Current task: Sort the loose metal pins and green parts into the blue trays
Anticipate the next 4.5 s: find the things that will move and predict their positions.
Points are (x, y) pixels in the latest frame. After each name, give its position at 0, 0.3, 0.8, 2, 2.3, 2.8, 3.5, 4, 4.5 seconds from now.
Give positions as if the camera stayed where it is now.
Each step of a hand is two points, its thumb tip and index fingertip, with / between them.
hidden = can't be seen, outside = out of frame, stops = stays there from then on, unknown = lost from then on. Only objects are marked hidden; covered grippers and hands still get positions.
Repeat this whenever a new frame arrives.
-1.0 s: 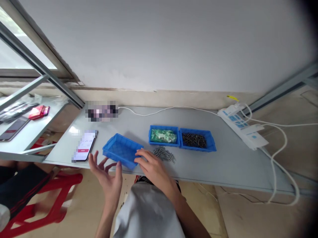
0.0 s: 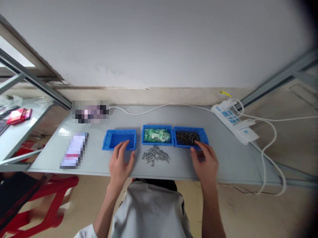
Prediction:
blue plastic tray: (191, 138) (193, 140) (169, 176) (152, 178) (153, 171) (154, 160) (155, 156) stops
pile of metal pins: (188, 138) (190, 141) (169, 172) hidden hidden hidden hidden hidden hidden
left hand: (132, 151)/(128, 141) (134, 157)/(133, 148) (168, 204)/(161, 178) (136, 183)/(139, 170) (138, 170)/(142, 163) (142, 164)/(140, 150) (137, 157)/(137, 146) (137, 158)/(137, 147) (137, 161)/(137, 149)
right hand: (194, 148)/(197, 142) (192, 150)/(196, 149) (178, 188)/(178, 186) (159, 181)/(163, 164) (159, 177)/(164, 158) (160, 166)/(166, 148) (163, 156)/(171, 141) (169, 153)/(168, 142) (171, 151)/(169, 141)

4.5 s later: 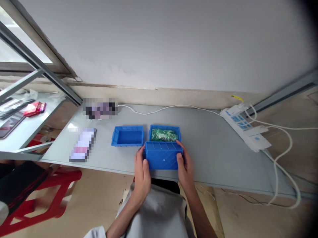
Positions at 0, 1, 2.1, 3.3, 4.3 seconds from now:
blue plastic tray: (163, 155) (165, 154) (170, 153) (213, 153) (215, 151)
left hand: (144, 160)/(144, 148) (160, 166)/(141, 149) (160, 163)/(152, 150) (136, 178)/(140, 172) (155, 215)/(153, 217)
right hand: (179, 153)/(176, 143) (183, 152)/(180, 142) (191, 151)/(186, 142) (212, 168)/(225, 166) (218, 168)/(220, 159)

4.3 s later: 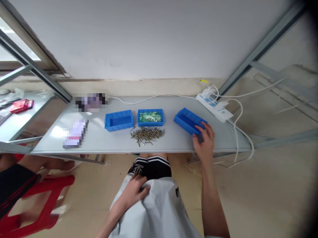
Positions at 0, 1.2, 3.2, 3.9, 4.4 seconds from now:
left hand: (149, 185)/(147, 189) (139, 174)/(145, 170) (150, 163)/(152, 161) (138, 167)/(144, 165) (146, 168)/(153, 167)
right hand: (195, 135)/(195, 128) (146, 174)/(144, 172) (153, 159)/(152, 159) (166, 160)/(162, 156) (191, 134)/(190, 132)

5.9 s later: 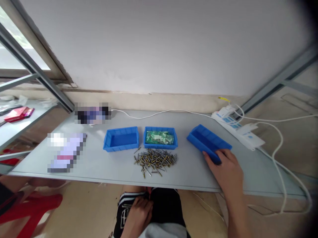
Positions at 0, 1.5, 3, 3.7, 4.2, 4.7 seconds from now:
blue tray of green bags: (160, 138) (160, 138) (160, 130) stops
left hand: (147, 206)/(153, 207) (146, 201)/(150, 204) (153, 174)/(149, 149) (156, 178)/(152, 149) (161, 171)/(156, 143) (138, 155)/(140, 142)
right hand: (206, 152)/(211, 155) (207, 151)/(210, 153) (172, 137)/(171, 137) (175, 145)/(170, 146) (162, 159)/(156, 145) (170, 137)/(167, 129)

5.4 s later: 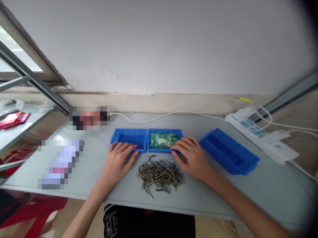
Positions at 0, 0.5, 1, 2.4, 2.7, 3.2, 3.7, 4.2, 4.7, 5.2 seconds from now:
blue plastic tray: (229, 151) (229, 151) (229, 151) (217, 155) (210, 152) (207, 151) (210, 153) stops
blue tray of green bags: (166, 141) (166, 143) (165, 146) (165, 149) stops
small green parts bag: hidden hidden hidden hidden hidden hidden hidden (159, 147) (168, 146) (172, 156)
left hand: (136, 151)/(138, 149) (146, 154)/(150, 146) (146, 158)/(150, 151) (145, 158)/(148, 147) (145, 159)/(150, 150) (144, 158)/(149, 147) (137, 155)/(143, 148) (137, 156)/(143, 153) (137, 156)/(143, 153) (146, 162)/(141, 140)
right hand: (174, 150)/(171, 152) (174, 153)/(171, 155) (173, 154)/(172, 159) (215, 166)/(212, 166) (215, 166)/(209, 167) (209, 161)/(205, 155) (164, 151)/(167, 142) (166, 152)/(167, 147) (167, 148)/(170, 147) (165, 153)/(165, 155)

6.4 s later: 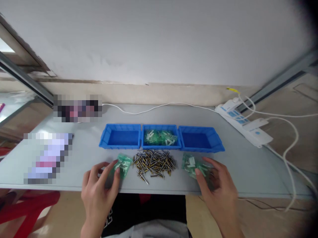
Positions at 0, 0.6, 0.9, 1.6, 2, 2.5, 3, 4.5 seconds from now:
small green parts bag: (195, 166) (188, 163) (187, 166) stops
small green parts bag: (161, 138) (161, 138) (161, 138) (161, 138) (161, 138) (161, 138) (162, 138) (198, 160)
left hand: (117, 168)/(117, 162) (112, 173)/(115, 167) (108, 171)/(115, 166) (139, 148)/(144, 140) (139, 148)/(144, 140) (138, 148)/(144, 140) (139, 149)/(144, 140) (128, 148)/(132, 138)
right hand: (199, 168)/(204, 159) (197, 176)/(201, 158) (202, 155)/(200, 145) (183, 151)/(176, 143) (183, 152)/(176, 144) (184, 152)/(181, 136) (168, 139)/(164, 133) (207, 160)/(196, 149)

